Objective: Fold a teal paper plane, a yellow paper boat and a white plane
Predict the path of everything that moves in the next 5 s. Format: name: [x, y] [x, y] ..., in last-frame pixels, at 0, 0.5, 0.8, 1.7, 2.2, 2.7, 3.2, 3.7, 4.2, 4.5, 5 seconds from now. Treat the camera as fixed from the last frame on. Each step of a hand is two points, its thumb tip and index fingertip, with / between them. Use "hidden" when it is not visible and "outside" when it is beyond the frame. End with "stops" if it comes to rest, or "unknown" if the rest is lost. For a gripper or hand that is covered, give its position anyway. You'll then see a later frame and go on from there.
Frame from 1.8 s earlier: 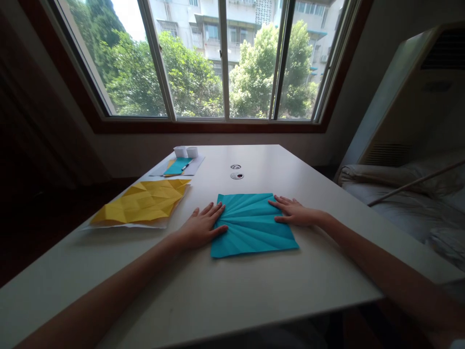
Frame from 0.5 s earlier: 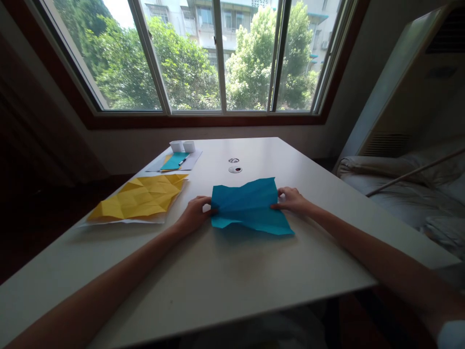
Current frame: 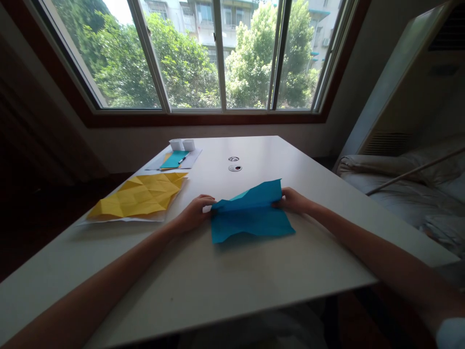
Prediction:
creased teal paper sheet: [251, 212] [251, 225] [252, 225] [249, 225] [248, 226] [246, 226] [242, 217] [244, 214] stops
left hand: [217, 211]/[219, 211] [214, 213]/[224, 214] [212, 215]/[226, 216] [240, 234]/[240, 219] [240, 238]/[238, 211] [222, 246]/[218, 209] [219, 240]/[229, 218] [221, 221]/[223, 220] [217, 204]/[217, 195] stops
right hand: [272, 205]/[270, 202] [280, 202]/[270, 206] [279, 204]/[270, 207] [262, 228]/[262, 213] [256, 245]/[249, 209] [277, 247]/[264, 201] [269, 232]/[256, 219] [267, 231]/[258, 219] [275, 197]/[266, 189] stops

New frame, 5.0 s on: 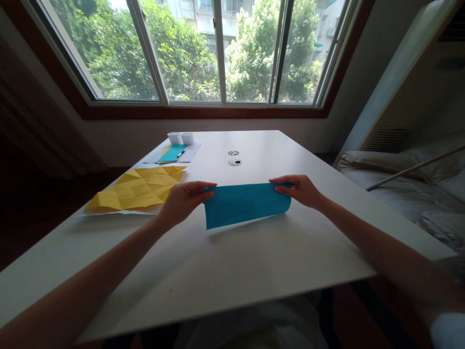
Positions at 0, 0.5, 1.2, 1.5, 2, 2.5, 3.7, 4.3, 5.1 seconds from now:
creased teal paper sheet: [246, 204] [246, 204] [246, 203] [246, 204] [247, 208] [252, 220] [250, 225] [248, 223] [248, 220]
left hand: [215, 195]/[216, 186] [215, 195]/[216, 187] [215, 195]/[216, 186] [215, 195]/[216, 187] [216, 195]/[217, 190] [219, 208]/[222, 208] [240, 217]/[228, 219] [243, 234]/[232, 216] [241, 232]/[232, 213]
right hand: [277, 189]/[268, 181] [276, 189]/[269, 182] [277, 188]/[269, 182] [277, 188]/[269, 183] [276, 189]/[268, 184] [270, 200]/[264, 198] [258, 211]/[265, 209] [257, 235]/[264, 210] [237, 232]/[231, 211]

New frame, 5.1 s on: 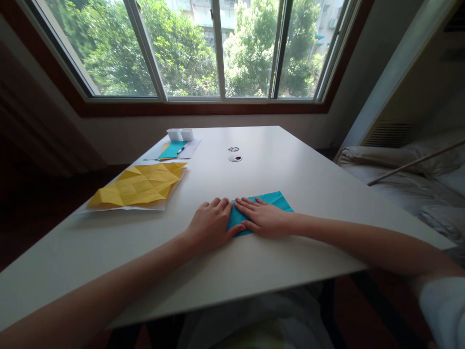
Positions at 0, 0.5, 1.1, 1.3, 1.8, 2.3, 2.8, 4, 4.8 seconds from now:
creased teal paper sheet: [251, 213] [248, 214] [252, 213] [253, 214] [251, 207] [246, 194] [252, 193] [236, 205] [244, 219]
left hand: [244, 225]/[234, 206] [243, 226]/[232, 206] [238, 235]/[233, 205] [231, 240]/[232, 204] [214, 221]/[222, 193] [232, 217]/[241, 207] [237, 213]/[247, 206] [206, 199]/[203, 167] [228, 209]/[235, 200]
right hand: [240, 225]/[233, 205] [258, 222]/[254, 196] [273, 215]/[272, 192] unknown

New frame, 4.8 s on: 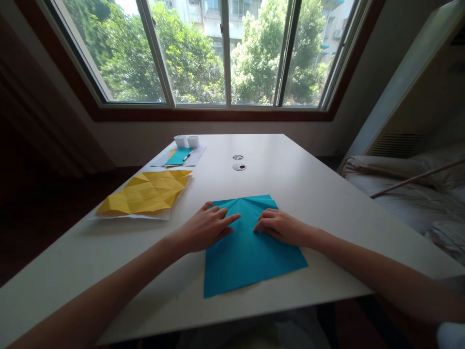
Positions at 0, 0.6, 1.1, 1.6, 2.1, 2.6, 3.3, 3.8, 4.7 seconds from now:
creased teal paper sheet: [248, 240] [247, 243] [250, 252] [251, 250] [252, 250] [251, 254] stops
left hand: [232, 229]/[240, 219] [243, 234]/[247, 211] [243, 232]/[248, 219] [244, 232]/[249, 218] [246, 232]/[251, 217] [245, 231]/[245, 213] [243, 229]/[246, 212] [242, 230]/[252, 223] [240, 228]/[250, 222]
right hand: [262, 230]/[256, 233] [257, 234]/[249, 207] [264, 225]/[266, 200] [265, 211]/[266, 194] [267, 209]/[265, 198] [264, 216]/[256, 207] [263, 231]/[252, 228] [264, 232]/[257, 229] [240, 204]/[242, 199]

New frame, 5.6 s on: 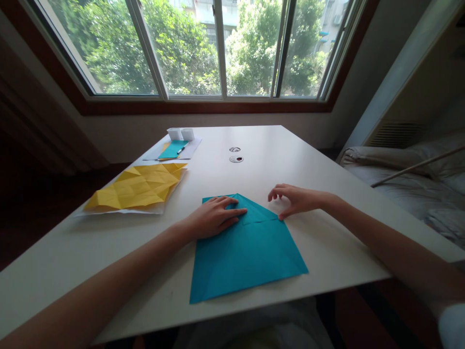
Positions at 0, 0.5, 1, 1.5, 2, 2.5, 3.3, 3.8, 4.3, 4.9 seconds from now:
creased teal paper sheet: [245, 244] [245, 245] [273, 233] [247, 199] [246, 199] [246, 200] [243, 200] stops
left hand: [237, 220]/[248, 212] [237, 220]/[248, 212] [244, 230]/[250, 231] [239, 218]/[242, 210] [240, 217]/[238, 197] [242, 220]/[236, 197] [245, 230]/[238, 200] unknown
right hand: [281, 220]/[269, 204] [265, 227]/[256, 215] [262, 219]/[251, 206] [266, 217]/[257, 214] [278, 203]/[263, 201] [276, 206]/[264, 202] [259, 211]/[249, 210] [256, 220]/[246, 218] [256, 219]/[245, 217] [257, 233]/[246, 207]

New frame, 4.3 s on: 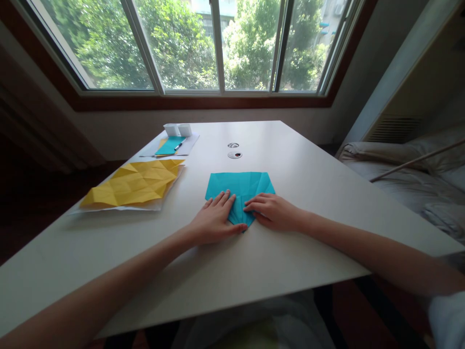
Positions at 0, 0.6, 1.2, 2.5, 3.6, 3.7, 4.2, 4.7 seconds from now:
creased teal paper sheet: [240, 197] [241, 195] [240, 195] [263, 230] [242, 236] [242, 236] [240, 238] [238, 238]
left hand: [248, 226]/[236, 196] [248, 227]/[235, 194] [247, 227]/[236, 195] [235, 214]/[244, 210] [238, 214]/[244, 204] [238, 214]/[244, 205] [239, 213]/[240, 204] [237, 213]/[243, 209]
right hand: [255, 215]/[244, 213] [257, 228]/[245, 202] [266, 204]/[254, 187] [259, 221]/[246, 212] [264, 202]/[262, 200] [263, 201]/[259, 201] [261, 215]/[252, 217] [262, 221]/[250, 222]

